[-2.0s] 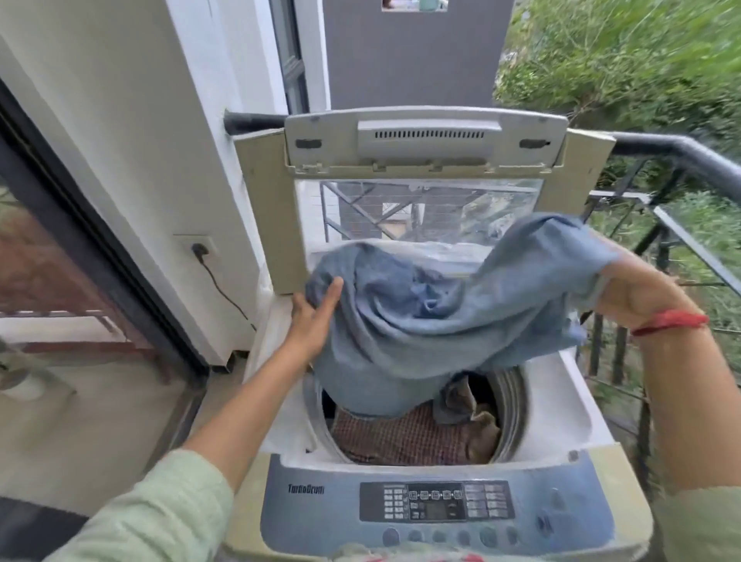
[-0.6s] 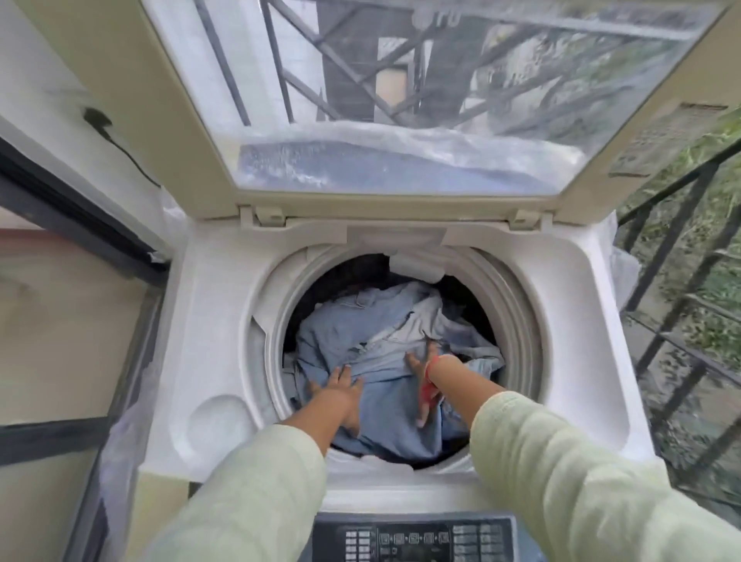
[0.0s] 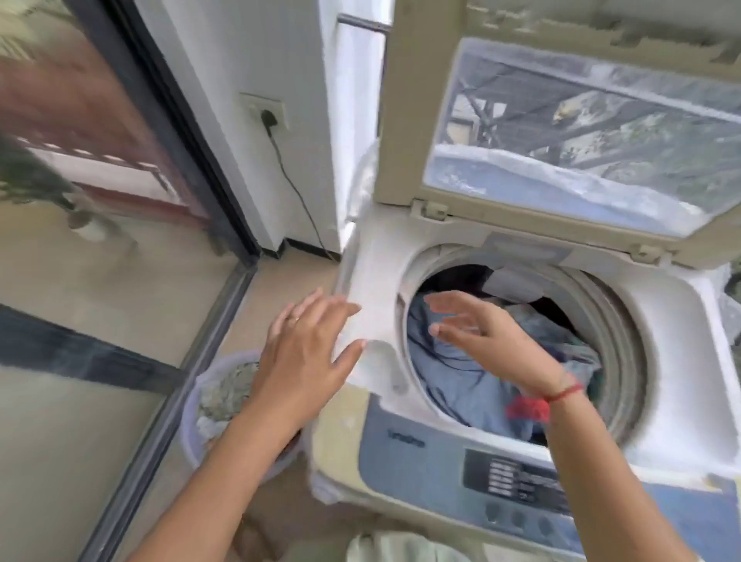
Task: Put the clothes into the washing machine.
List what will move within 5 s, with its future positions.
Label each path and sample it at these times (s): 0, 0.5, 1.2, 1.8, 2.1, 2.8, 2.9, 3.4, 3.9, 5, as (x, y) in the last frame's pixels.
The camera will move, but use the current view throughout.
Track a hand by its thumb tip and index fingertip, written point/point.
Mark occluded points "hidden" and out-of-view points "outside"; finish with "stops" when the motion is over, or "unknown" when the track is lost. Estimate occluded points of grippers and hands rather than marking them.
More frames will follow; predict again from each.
beige patterned sheet: (228, 396) (228, 396) (228, 396) (218, 400) (197, 407) (203, 427) (206, 431) (208, 431) (212, 441) (160, 445)
left hand: (361, 340)/(356, 310) (57, 508)/(61, 490) (204, 453)/(207, 421) (208, 454)/(192, 414) (213, 454)/(188, 413) (201, 458)/(193, 445) (197, 443)/(193, 442) (191, 444)/(181, 442) (182, 476)/(181, 469) (137, 457)/(130, 433)
right hand: (429, 330)/(423, 301) (172, 413)/(178, 400) (247, 409)/(256, 375) (235, 418)/(234, 416) (224, 420)/(227, 422) (211, 448)/(209, 441) (219, 465)/(212, 459) (236, 441)/(238, 431) (197, 455)/(225, 421) (205, 432)/(192, 408)

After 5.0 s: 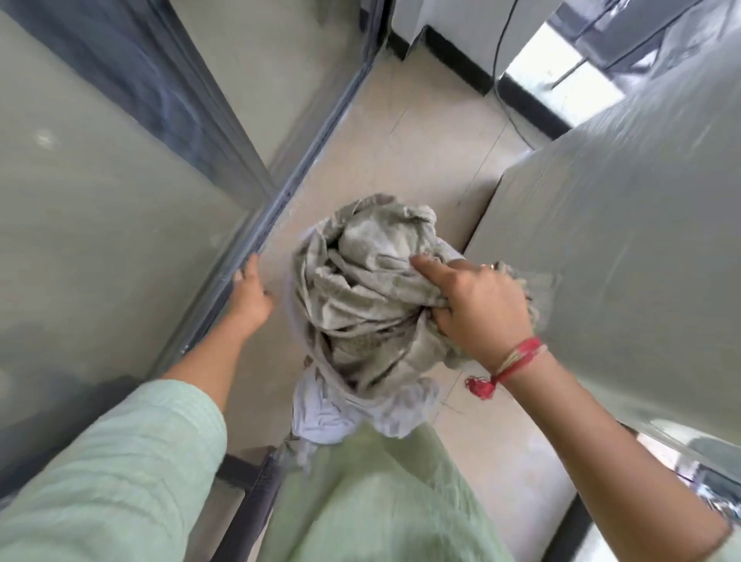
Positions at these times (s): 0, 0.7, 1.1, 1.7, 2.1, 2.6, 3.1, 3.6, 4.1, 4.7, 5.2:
beige patterned sheet: (370, 301) (533, 408) hidden hidden hidden hidden hidden hidden hidden hidden outside
left hand: (267, 286)/(253, 253) (367, 230)/(357, 205) unknown

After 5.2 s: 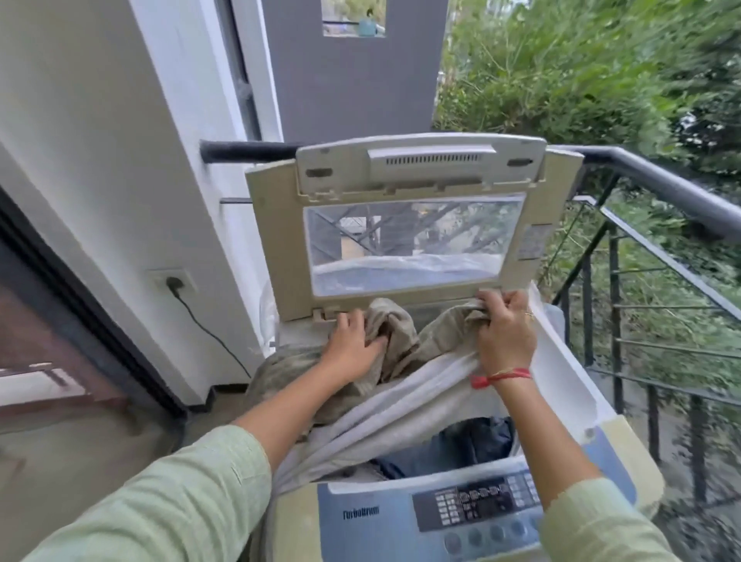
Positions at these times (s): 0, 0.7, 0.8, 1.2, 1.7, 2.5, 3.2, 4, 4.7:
beige patterned sheet: (376, 388) (228, 499) (215, 512) (211, 503) (266, 459) (308, 439) (245, 510) (238, 376) (369, 396)
left hand: (384, 339)/(362, 321) (213, 556)/(157, 501) outside/(161, 505) (220, 484)/(210, 454) (186, 465)/(194, 470) (263, 478)/(236, 424) outside (23, 417)/(26, 407) (334, 377)/(322, 356)
right hand: (493, 321)/(480, 299) (239, 468)/(231, 420) (242, 448)/(249, 434) (255, 432)/(239, 382) (333, 372)/(295, 359) (367, 397)/(363, 373) (180, 497)/(184, 494) (367, 222)/(375, 233) (453, 388)/(435, 380)

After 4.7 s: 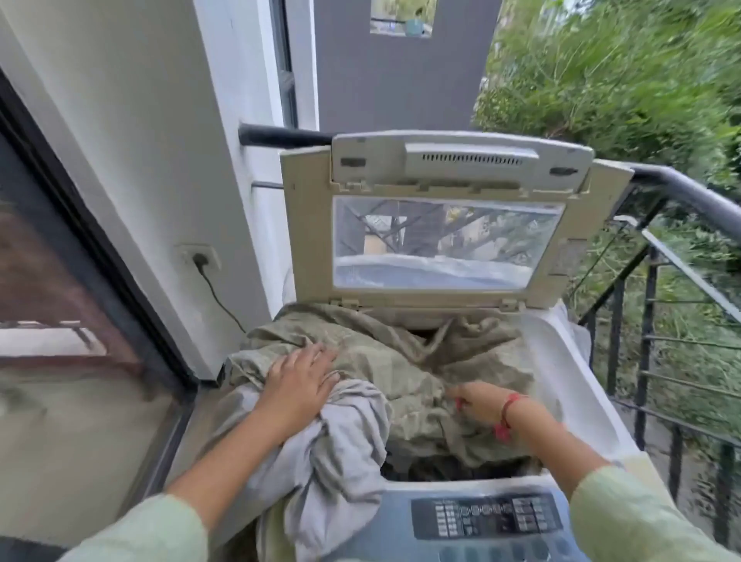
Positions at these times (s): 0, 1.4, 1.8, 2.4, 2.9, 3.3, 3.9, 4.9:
beige patterned sheet: (376, 394) (369, 398) (328, 399) (391, 319) (402, 384) (391, 374) (380, 376) (359, 402)
left hand: (344, 370)/(335, 347) (295, 459)/(295, 372) (283, 487)/(243, 408) (407, 315)/(391, 285) (386, 398)/(377, 365) (319, 381)/(278, 364) (479, 395)/(448, 339) (227, 456)/(194, 449)
right hand: (464, 397)/(446, 387) (450, 435)/(452, 427) (265, 377)/(268, 341) (479, 238)/(485, 214) (437, 427)/(421, 411) (329, 392)/(300, 337) (520, 386)/(487, 345) (271, 404)/(273, 367)

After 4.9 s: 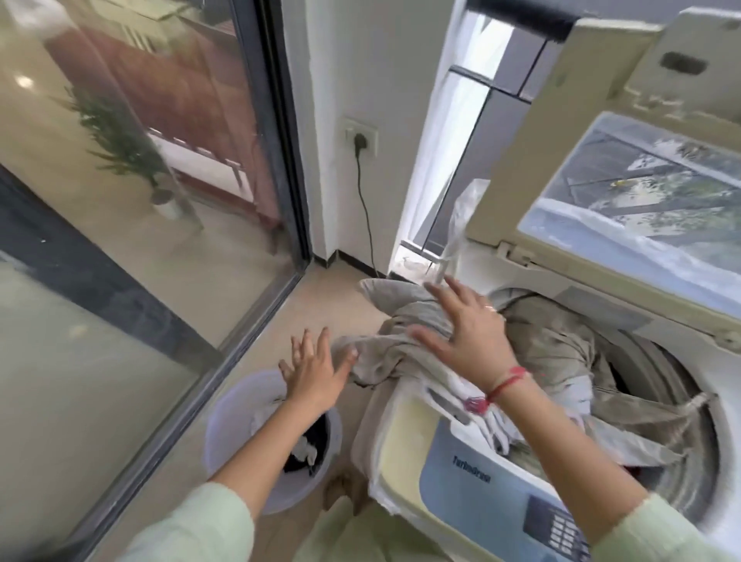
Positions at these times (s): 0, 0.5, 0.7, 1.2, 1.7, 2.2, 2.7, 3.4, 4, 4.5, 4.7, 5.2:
beige patterned sheet: (509, 371) (502, 366) (539, 382) (552, 399) (554, 419) (534, 409) (492, 414) (521, 423) (541, 414) stops
white garment: (284, 431) (284, 431) (284, 431) (284, 431) (284, 431) (284, 431) (284, 431) (284, 431) (284, 431) (284, 431) (284, 431) (274, 414)
black garment with white piping: (310, 446) (310, 446) (310, 446) (310, 446) (310, 446) (310, 446) (310, 446) (310, 446) (310, 446) (310, 446) (310, 446) (288, 424)
left hand: (352, 349)/(323, 325) (480, 361)/(464, 301) (527, 409)/(543, 355) (580, 367)/(565, 307) (529, 427)/(519, 362) (530, 454)/(523, 378) (467, 450)/(490, 395) (486, 439)/(498, 392) (436, 439)/(418, 371) (112, 505)/(96, 476) (156, 500)/(150, 471) (273, 435)/(266, 427)
right hand: (415, 327)/(425, 291) (534, 362)/(519, 329) (591, 433)/(591, 387) (578, 409)/(574, 346) (609, 460)/(604, 461) (547, 451)/(558, 382) (497, 463)/(524, 406) (536, 446)/(533, 407) (520, 481)/(527, 417) (226, 468)/(230, 424) (252, 456)/(258, 431) (304, 436)/(311, 433)

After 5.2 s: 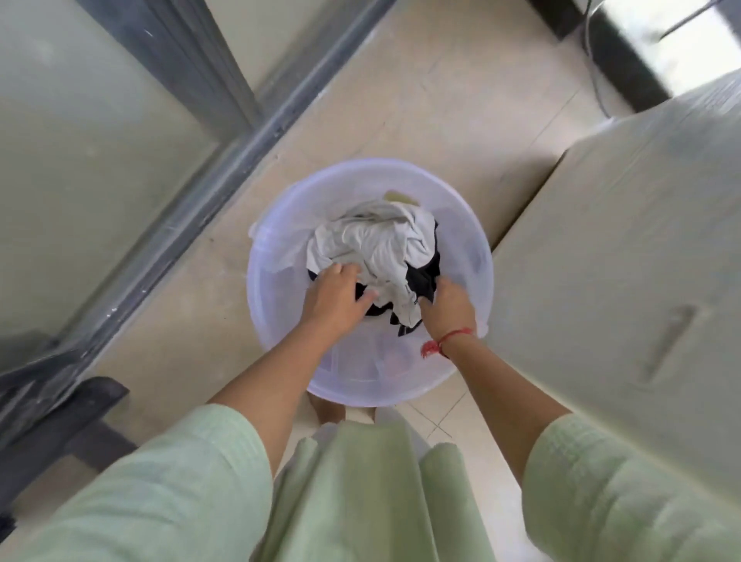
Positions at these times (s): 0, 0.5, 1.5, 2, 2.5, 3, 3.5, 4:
white garment: (373, 247) (365, 241) outside hidden hidden hidden hidden hidden
left hand: (374, 286)/(357, 266) (361, 275)/(359, 285) unknown
right hand: (423, 296)/(431, 291) (446, 308)/(451, 322) unknown

